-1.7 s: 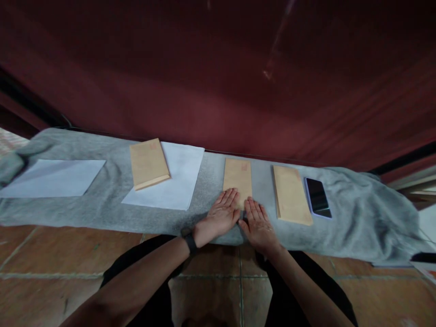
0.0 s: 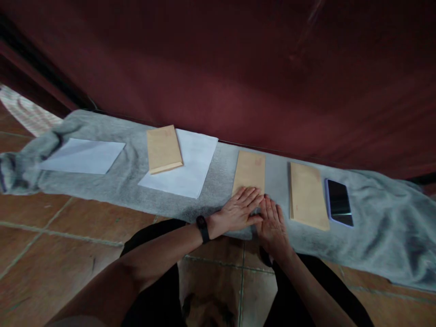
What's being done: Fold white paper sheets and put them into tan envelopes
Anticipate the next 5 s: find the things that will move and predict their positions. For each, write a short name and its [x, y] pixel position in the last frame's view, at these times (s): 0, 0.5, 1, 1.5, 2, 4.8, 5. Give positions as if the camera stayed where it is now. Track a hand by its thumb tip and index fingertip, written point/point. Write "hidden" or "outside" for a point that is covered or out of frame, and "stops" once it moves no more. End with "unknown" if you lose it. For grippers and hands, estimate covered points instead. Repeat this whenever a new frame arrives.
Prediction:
tan envelope: [249, 176] [249, 178] [250, 176] [251, 177] [250, 178] [260, 176] [259, 175]
left hand: [261, 222]/[264, 197] [259, 234]/[260, 202] [255, 230]/[257, 201] [249, 224]/[249, 197] [247, 222]/[247, 197] [244, 191]/[243, 178] [248, 199]/[253, 189]
right hand: [259, 218]/[263, 199] [261, 218]/[260, 200] [252, 218]/[257, 199] [252, 216]/[261, 197] [253, 213]/[258, 195] [254, 192]/[256, 181] [258, 191]/[256, 181]

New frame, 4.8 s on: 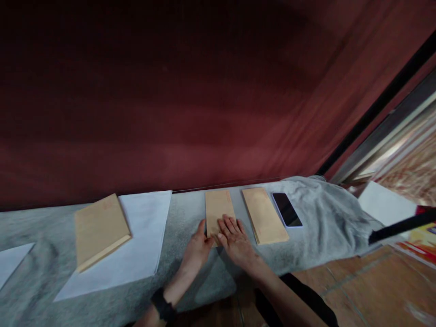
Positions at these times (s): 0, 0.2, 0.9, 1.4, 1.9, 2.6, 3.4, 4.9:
left hand: [210, 238]/[206, 223] [216, 245]/[219, 231] [234, 272]/[234, 242] [234, 275]/[233, 244] [234, 276]/[232, 246] [231, 270]/[225, 245] [225, 268]/[225, 247] [233, 254]/[225, 231]
right hand: [219, 235]/[219, 221] [222, 232]/[220, 221] [220, 208]/[225, 198] [225, 224]/[226, 210] [227, 247]/[229, 229] [223, 224]/[227, 211] [210, 210]/[217, 198] [233, 240]/[232, 224]

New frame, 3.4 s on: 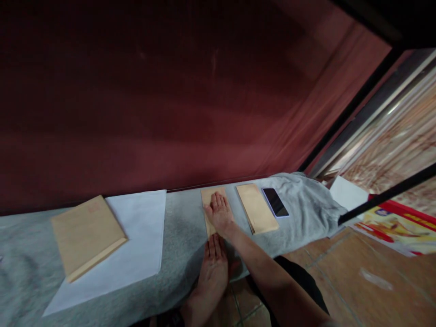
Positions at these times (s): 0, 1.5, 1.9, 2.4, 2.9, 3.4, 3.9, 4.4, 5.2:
left hand: [224, 259]/[222, 240] [232, 245]/[223, 225] [231, 248]/[215, 227] [239, 253]/[231, 230] [238, 256]/[229, 232] [236, 257]/[228, 230] [227, 255]/[221, 233] [220, 250]/[212, 231] [225, 217]/[223, 205]
right hand: [206, 207]/[212, 196] [231, 232]/[229, 218] [234, 232]/[230, 219] [234, 232]/[230, 220] [226, 242]/[221, 224] [225, 245]/[222, 225] [225, 246]/[225, 226] [226, 244]/[229, 223] [221, 242]/[228, 224]

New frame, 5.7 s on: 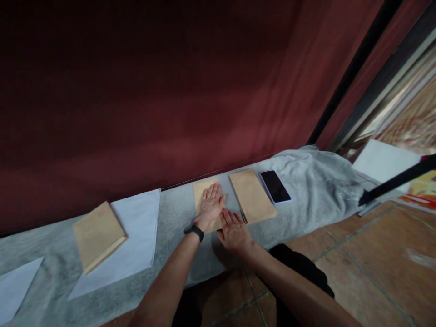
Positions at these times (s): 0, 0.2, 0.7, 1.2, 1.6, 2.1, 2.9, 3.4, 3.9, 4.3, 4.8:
left hand: [224, 197]/[220, 187] [223, 196]/[219, 187] [221, 194]/[219, 184] [224, 205]/[223, 194] [225, 214]/[226, 201] [234, 230]/[230, 214] [247, 254]/[236, 228] [246, 257]/[233, 229] [242, 256]/[227, 230] [239, 256]/[221, 231] [231, 251]/[212, 232]
right hand: [218, 232]/[221, 214] [219, 231]/[221, 214] [220, 232]/[221, 215] [226, 229]/[220, 215] [228, 216]/[227, 222] [229, 201]/[229, 208] [217, 221]/[215, 216] [222, 223]/[216, 216] [224, 224]/[218, 215] [226, 225]/[220, 214] [232, 223]/[221, 212]

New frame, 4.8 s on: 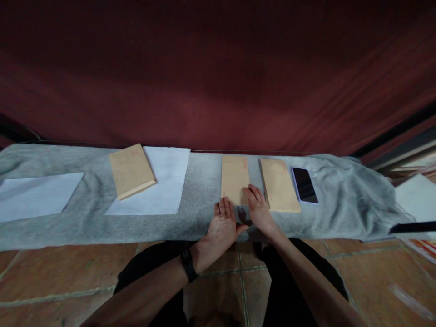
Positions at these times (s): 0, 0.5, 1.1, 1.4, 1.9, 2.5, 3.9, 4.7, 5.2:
left hand: [245, 226]/[231, 203] [251, 223]/[244, 202] [248, 211]/[248, 195] [251, 212]/[250, 195] [255, 221]/[250, 203] [253, 227]/[251, 209] [244, 199]/[240, 187] [237, 193]/[239, 180] [237, 195]/[242, 180]
right hand: [251, 202]/[244, 189] [252, 201]/[245, 188] [252, 201]/[245, 187] [249, 197]/[242, 188] [241, 183]/[242, 175] [240, 183]/[244, 175] [240, 205]/[239, 190] [252, 197]/[244, 190] [240, 179]/[238, 171]

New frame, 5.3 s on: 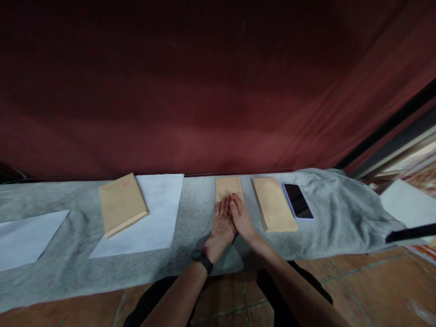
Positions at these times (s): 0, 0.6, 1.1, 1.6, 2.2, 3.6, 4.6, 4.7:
left hand: [233, 218]/[236, 201] [228, 216]/[229, 200] [229, 216]/[230, 200] [230, 215]/[229, 200] [229, 217]/[226, 202] [256, 244]/[250, 219] [259, 259]/[254, 228] [260, 261]/[255, 229]
right hand: [233, 203]/[230, 194] [232, 200]/[232, 193] [233, 201]/[238, 190] [234, 211]/[240, 197] [237, 212]/[241, 199] [250, 214]/[241, 203] [242, 205]/[238, 195] [242, 204]/[239, 194]

